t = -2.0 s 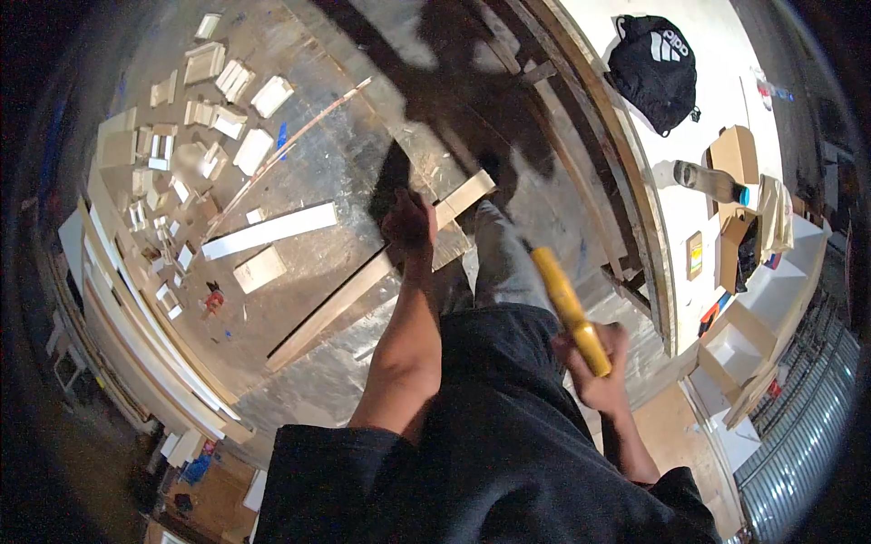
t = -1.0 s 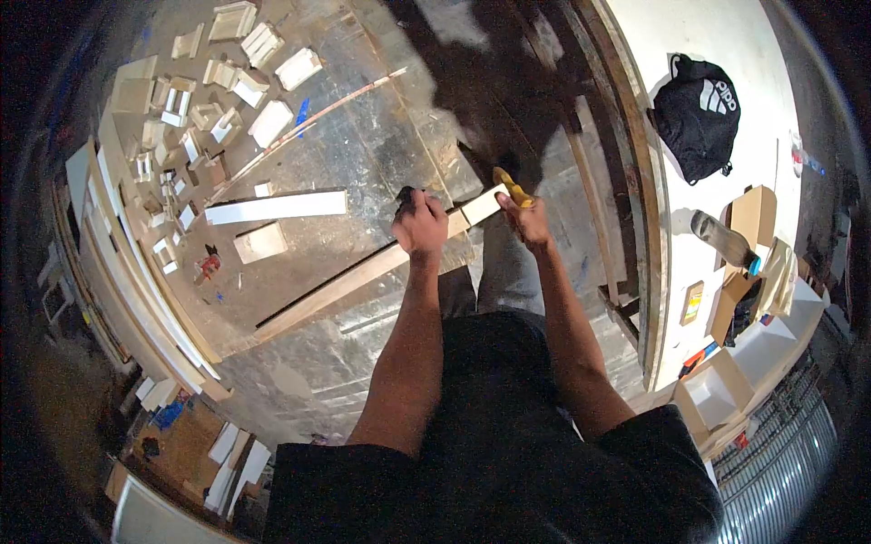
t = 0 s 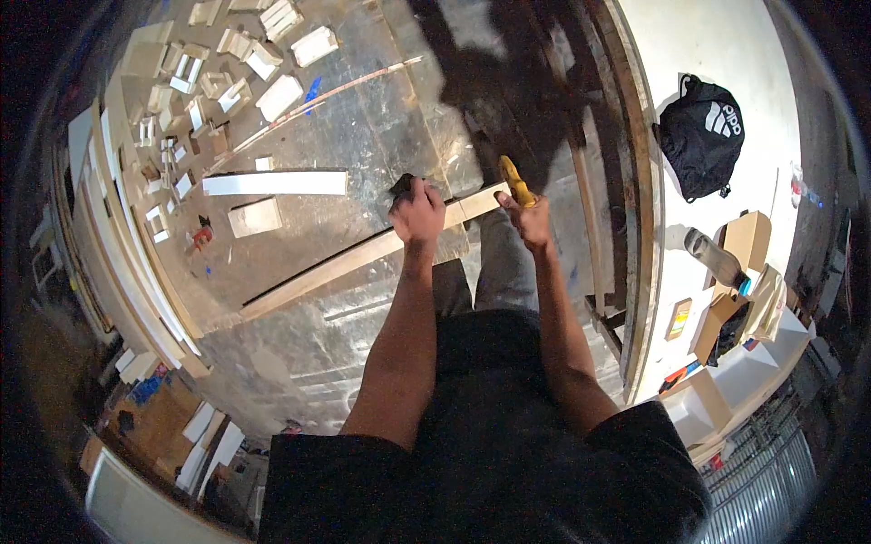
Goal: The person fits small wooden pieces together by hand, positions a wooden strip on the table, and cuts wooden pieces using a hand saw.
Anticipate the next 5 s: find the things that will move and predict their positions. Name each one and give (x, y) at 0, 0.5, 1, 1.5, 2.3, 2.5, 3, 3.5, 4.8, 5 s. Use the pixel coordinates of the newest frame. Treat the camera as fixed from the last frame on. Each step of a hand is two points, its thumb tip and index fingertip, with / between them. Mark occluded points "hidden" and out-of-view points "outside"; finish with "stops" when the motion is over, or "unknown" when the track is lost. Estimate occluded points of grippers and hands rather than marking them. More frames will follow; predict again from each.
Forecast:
hand saw with yellow handle: (508, 170) (533, 176) (562, 169) (533, 284) (573, 271) (575, 284) (556, 307) (569, 285) (571, 268) (572, 268)
long wooden strip: (350, 260) (353, 258) (352, 262) (349, 301) (333, 287) (329, 311) (363, 336) (358, 351) (344, 255) (340, 249)
small wooden block: (483, 201) (508, 199) (547, 203) (538, 250) (539, 273) (540, 272) (522, 286) (533, 265) (558, 234) (557, 234)
left hand: (427, 184)/(423, 186) (428, 185)/(423, 186) (429, 186)/(423, 189) (466, 241)/(470, 228) (407, 257)/(401, 232) (397, 279)/(396, 252) (341, 339)/(365, 333) (326, 385)/(357, 363) (413, 240)/(413, 223) (404, 236)/(412, 220)
right hand: (500, 194)/(506, 203) (523, 196)/(526, 204) (569, 194)/(560, 199) (568, 246)/(548, 249) (563, 279)/(556, 284) (562, 280)/(554, 284) (546, 296)/(539, 288) (560, 273)/(548, 270) (582, 240)/(570, 236) (581, 239)/(569, 238)

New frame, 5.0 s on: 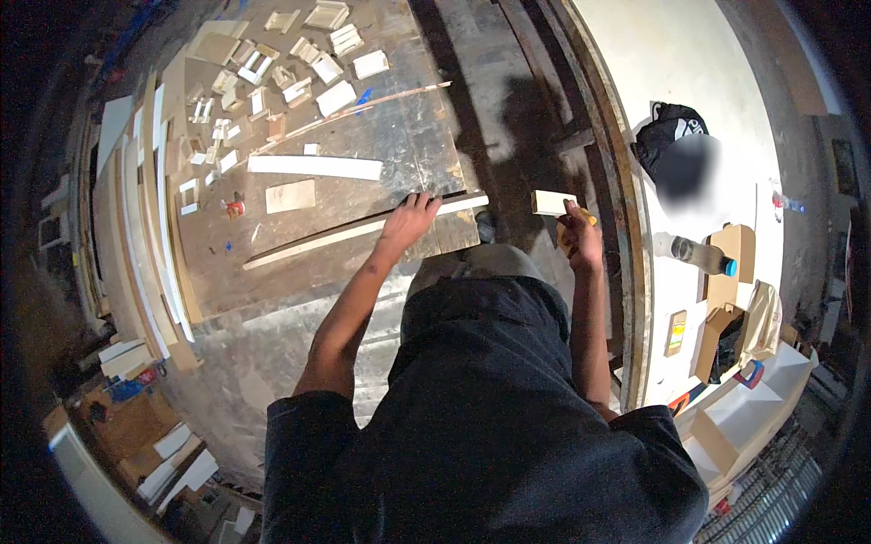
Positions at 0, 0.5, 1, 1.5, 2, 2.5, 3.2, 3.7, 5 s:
hand saw with yellow handle: (568, 231) (549, 220) (544, 230) (554, 200) (523, 197) (434, 223) (355, 225) (360, 215) (372, 217)
small wooden block: (553, 203) (551, 191) (540, 200) (501, 185) (323, 220) (186, 272) (235, 243) (238, 247) (221, 247)
left hand: (426, 215)/(434, 200) (441, 223)/(435, 201) (534, 208)/(542, 181) (463, 167)/(468, 158) (296, 235)/(288, 220) (175, 285)/(173, 268) (230, 256)/(225, 247) (238, 256)/(230, 239) (216, 249)/(213, 240)
right hand: (571, 202)/(563, 208) (568, 190)/(554, 195) (558, 188)/(546, 200) (570, 190)/(554, 204) (524, 196)/(517, 210) (413, 239)/(422, 253) (334, 258)/(338, 265) (336, 254)/(340, 257) (349, 245)/(359, 253)

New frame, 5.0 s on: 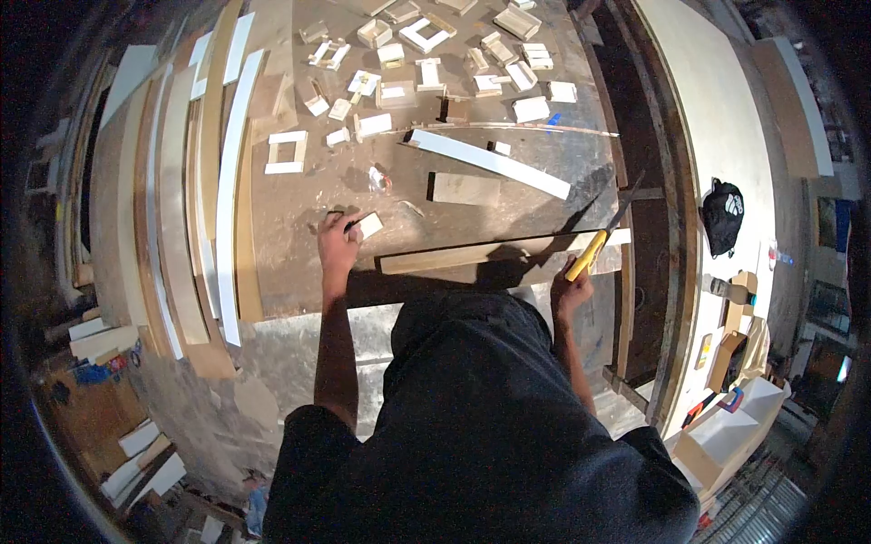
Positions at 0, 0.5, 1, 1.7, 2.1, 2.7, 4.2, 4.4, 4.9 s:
hand saw with yellow handle: (603, 235) (646, 278) (655, 274) (649, 230) stops
long wooden strip: (506, 250) (506, 250) (506, 250) (477, 245) (470, 248) stops
small wooden block: (366, 226) (370, 226) (462, 242) (632, 239) (630, 237) stops
left hand: (356, 228)/(356, 214) (397, 249)/(375, 232) (468, 257)/(455, 241) (633, 246)/(635, 229) (632, 246)/(634, 228) (626, 246)/(630, 229) (617, 249)/(620, 231) (617, 248)/(620, 232) (630, 244)/(622, 230)
right hand: (571, 256)/(572, 265) (621, 285)/(617, 296) (642, 281)/(633, 290) (642, 239)/(639, 247) (638, 239)/(633, 240) stops

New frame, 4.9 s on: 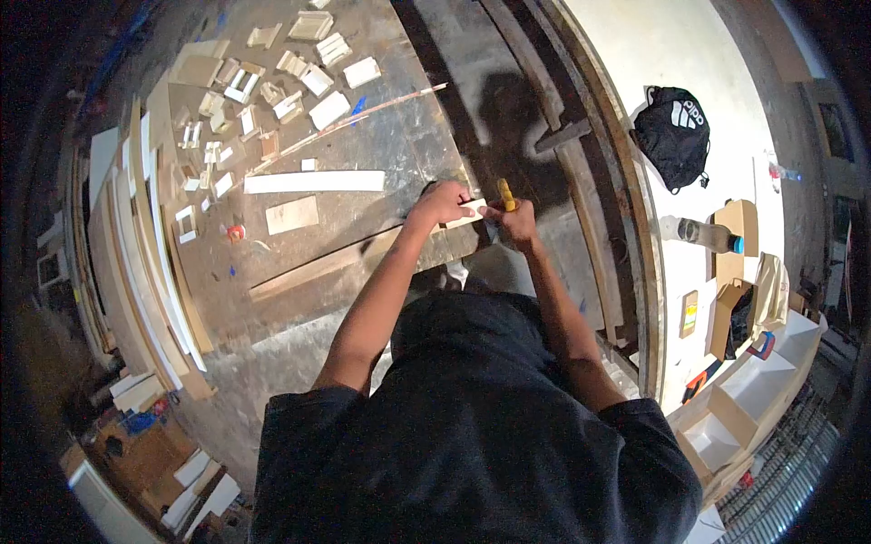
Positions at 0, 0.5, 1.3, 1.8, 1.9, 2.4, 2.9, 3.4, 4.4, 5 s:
hand saw with yellow handle: (504, 188) (523, 173) (649, 179) (647, 203) (645, 215) (480, 255) (534, 305) (505, 240) (528, 214) (530, 301)
long wooden strip: (367, 249) (387, 233) (296, 181) (291, 224) (339, 226) (449, 251) (456, 218) (471, 217) (479, 205) (476, 208)
small wooden block: (467, 211) (482, 195) (123, 37) (105, 243) (168, 244) (335, 250) (358, 249) (369, 236) stops
left hand: (475, 216)/(466, 200) (485, 202)/(478, 195) (97, 46)/(130, 23) (97, 252)/(111, 228) (157, 253)/(170, 231) (326, 248)/(341, 249) (347, 249)/(359, 252) (365, 235)/(368, 241) (375, 247)/(379, 227) (373, 247)/(378, 228)
right hand: (482, 209)/(492, 212) (511, 192)/(512, 196) (647, 189)/(634, 197) (653, 232)/(635, 231) (640, 252)/(626, 246) (465, 298)/(466, 291) (508, 316)/(499, 325) (515, 210)/(509, 214) (511, 199)/(515, 204) (499, 340)/(496, 342)

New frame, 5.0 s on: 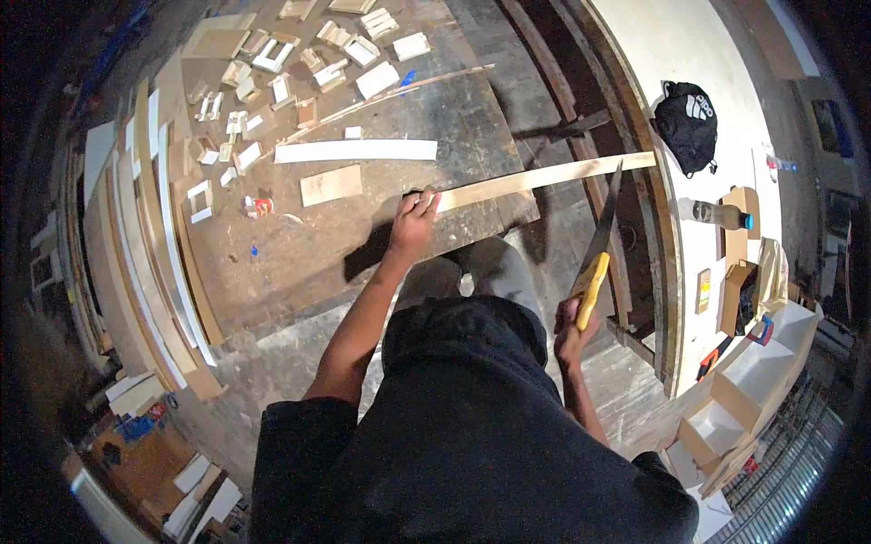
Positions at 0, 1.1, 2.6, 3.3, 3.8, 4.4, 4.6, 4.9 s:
hand saw with yellow handle: (600, 258) (468, 240) (469, 240) (471, 238) (467, 240) stops
right hand: (574, 297)/(567, 302) (466, 287)/(473, 282) (469, 288)/(478, 287) (471, 288)/(476, 285) (470, 289)/(473, 284) (465, 289)/(470, 282) (467, 289)/(472, 284) (467, 299)/(469, 286)

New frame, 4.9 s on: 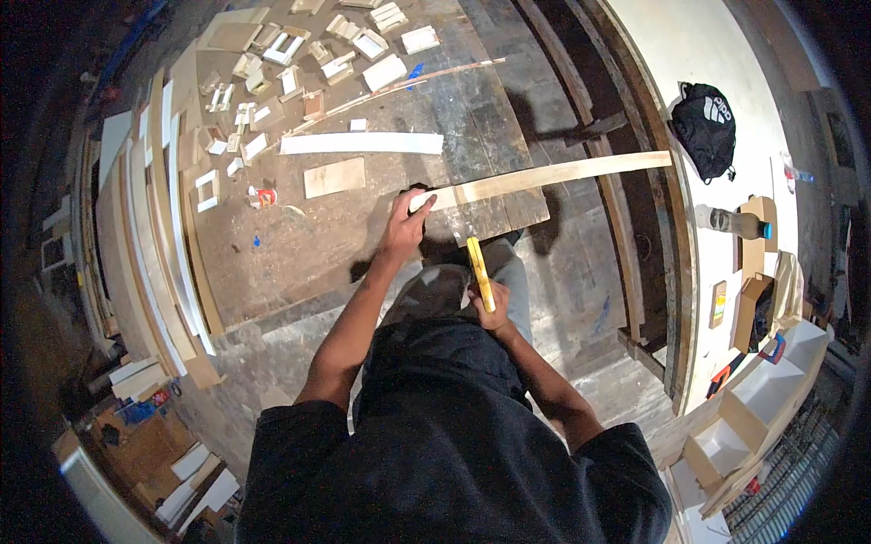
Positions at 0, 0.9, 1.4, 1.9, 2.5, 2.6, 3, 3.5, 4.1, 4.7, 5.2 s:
hand saw with yellow handle: (472, 243) (471, 241) (474, 241) (592, 265) (596, 238) (577, 230) (612, 228) (595, 224) (589, 169) (572, 156) (570, 155)
long wooden strip: (543, 175) (543, 176) (546, 174) (549, 171) (575, 118) (564, 97) (407, 68) (426, 200) (478, 229) (467, 212) (463, 209)
small wooden block: (433, 200) (393, 200) (386, 205) stops
left hand: (418, 216)/(436, 197) (392, 217)/(390, 196) (449, 210)/(446, 185) (460, 227)/(455, 199) (490, 242)/(483, 248) (505, 243)/(502, 244) (541, 261)/(539, 248) (554, 263)/(550, 250) (576, 223)/(572, 227) (549, 201)/(522, 219) (552, 194)/(543, 178)
right hand: (468, 300)/(471, 286) (468, 292)/(473, 288) (475, 297)/(477, 287) (555, 310)/(555, 309) (548, 280)/(557, 274) (531, 282)/(546, 268) (561, 278)/(574, 266) (584, 265)/(584, 256) (596, 197)/(591, 196) (572, 181)/(573, 185) (568, 179)/(569, 181)

